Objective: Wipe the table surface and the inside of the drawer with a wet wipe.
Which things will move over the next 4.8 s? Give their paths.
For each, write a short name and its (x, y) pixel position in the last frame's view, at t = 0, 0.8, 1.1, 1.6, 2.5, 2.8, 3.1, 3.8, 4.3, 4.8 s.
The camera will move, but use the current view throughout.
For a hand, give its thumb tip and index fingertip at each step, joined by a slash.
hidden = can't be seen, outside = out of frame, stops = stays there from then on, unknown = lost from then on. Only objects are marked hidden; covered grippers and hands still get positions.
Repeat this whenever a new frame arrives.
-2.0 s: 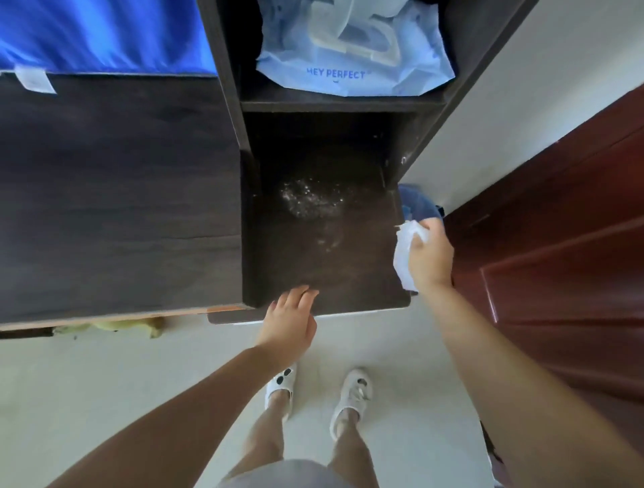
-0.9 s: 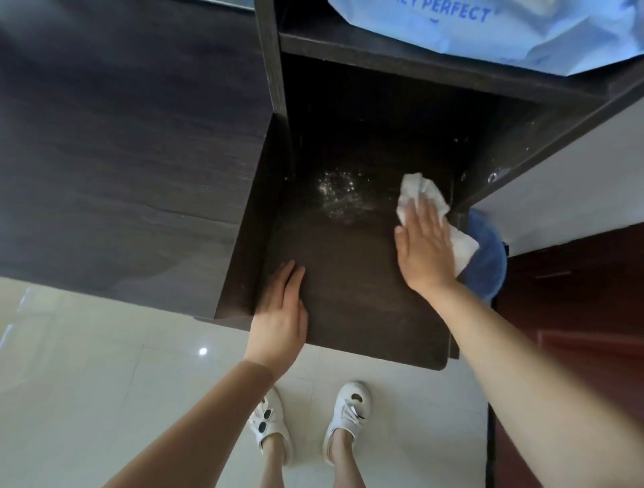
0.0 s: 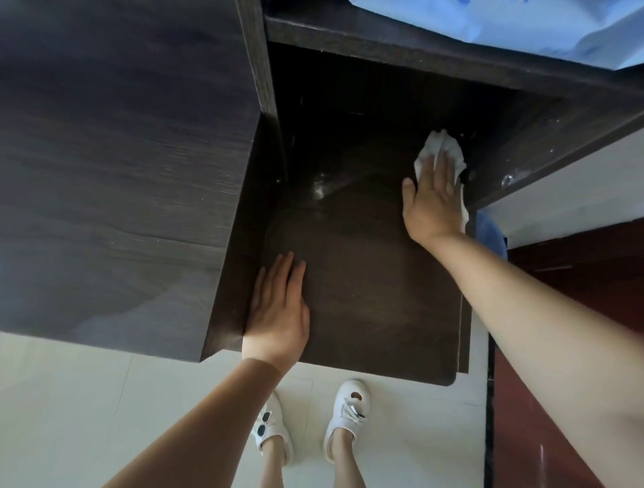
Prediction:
white wet wipe: (441, 171) (327, 235) (324, 191) (311, 284) (428, 190) (370, 154) (450, 156) (461, 237) (327, 350) (230, 338)
left hand: (298, 291)/(297, 260) (298, 298)/(297, 262) (295, 308)/(298, 275) (274, 369)/(263, 332) (308, 279)/(298, 249) (306, 278)/(297, 251) (308, 278)/(298, 252) (307, 281)/(298, 248) (211, 392)/(197, 356) (168, 374)/(183, 353)
right hand: (413, 177)/(434, 153) (312, 274)/(288, 246) (297, 212)/(293, 176) (276, 329)/(269, 292) (393, 194)/(410, 164) (346, 169)/(337, 143) (421, 157)/(448, 147) (432, 252)/(455, 224) (322, 383)/(299, 348) (204, 376)/(182, 347)

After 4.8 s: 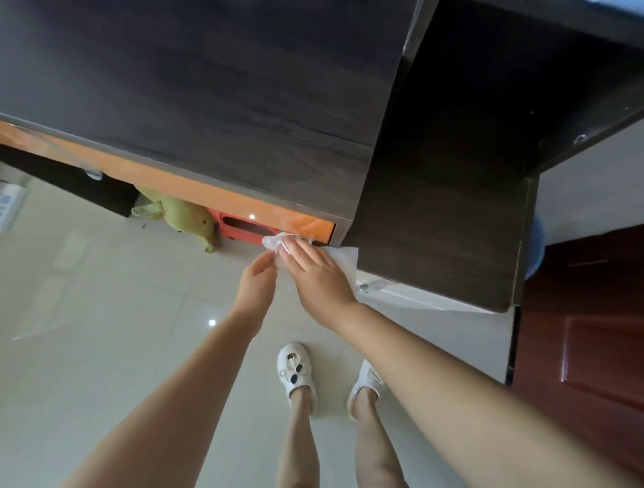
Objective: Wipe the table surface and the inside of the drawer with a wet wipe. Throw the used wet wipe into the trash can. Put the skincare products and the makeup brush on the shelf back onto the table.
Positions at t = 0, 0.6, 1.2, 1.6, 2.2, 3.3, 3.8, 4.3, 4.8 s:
white wet wipe: (317, 258) (524, 295) outside outside (483, 241) outside hidden hidden hidden
left hand: (275, 270)/(293, 252) (367, 289)/(395, 288) outside outside/(638, 256) (471, 287)/(469, 270) outside unknown
right hand: (306, 273)/(284, 255) (536, 292)/(524, 272) outside outside (498, 255)/(491, 247) outside unknown

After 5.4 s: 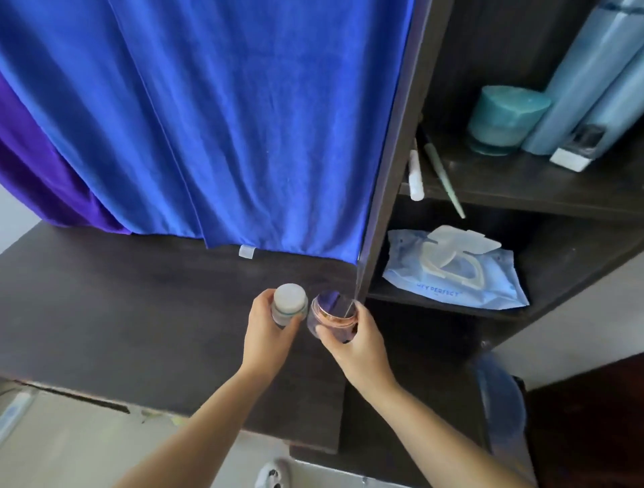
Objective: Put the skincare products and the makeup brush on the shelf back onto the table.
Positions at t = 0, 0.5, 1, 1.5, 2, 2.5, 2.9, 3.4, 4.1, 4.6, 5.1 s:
small white cream jar: (289, 304) (302, 269) (305, 263) stops
rose-gold lidded jar: (333, 315) (336, 275) stops
teal cream jar: (505, 120) (505, 120) (505, 120) (505, 120) (521, 108) (587, 157) (314, 289) (306, 296) (303, 289) (300, 283) (300, 283)
small black-capped glass bottle: (578, 148) (578, 148) (578, 148) (578, 148) (581, 148) (634, 186) (369, 310) (334, 306) stops
white-handled makeup brush: (415, 171) (415, 171) (415, 171) (415, 171) (415, 171) (415, 171) (415, 171) (415, 171) (415, 171) (446, 172) (257, 277)
green-handled makeup brush: (441, 173) (441, 173) (441, 173) (441, 173) (441, 173) (441, 173) (441, 173) (441, 173) (441, 173) (485, 166) (310, 315)
left hand: (301, 314)/(282, 291) (308, 277)/(296, 260) (298, 261)/(289, 237) (541, 182)/(555, 115) (538, 128)/(500, 78) (612, 192)/(587, 102) (333, 314)/(316, 261) (313, 309)/(298, 270) (440, 150)/(414, 186) (430, 199)/(402, 241) (248, 309)/(239, 337)
right hand: (314, 329)/(333, 303) (318, 280)/(353, 273) (314, 284)/(344, 267) (571, 243)/(560, 227) (563, 153)/(592, 136) (607, 199)/outside (353, 322)/(368, 303) (322, 309)/(335, 299) (545, 116)/(530, 140) (479, 177)/(501, 196) (310, 330)/(319, 339)

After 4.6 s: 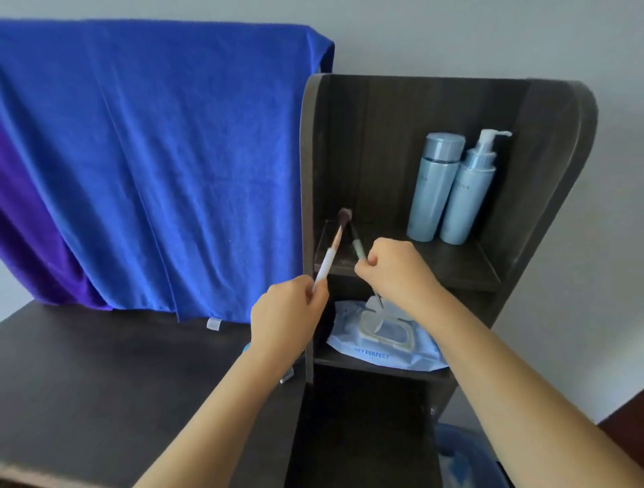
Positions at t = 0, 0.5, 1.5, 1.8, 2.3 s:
white-handled makeup brush: (330, 256) (209, 340) (207, 327) (191, 328) hidden
green-handled makeup brush: (360, 252) (251, 374) (241, 356) (241, 356) hidden
left hand: (320, 274)/(300, 304) (199, 370)/(185, 395) (228, 356)/(227, 344) (348, 305)/(352, 277) (444, 201)/(420, 176)
right hand: (361, 259)/(373, 271) (249, 388)/(257, 397) (262, 349)/(267, 345) (391, 280)/(393, 265) (455, 211)/(486, 189)

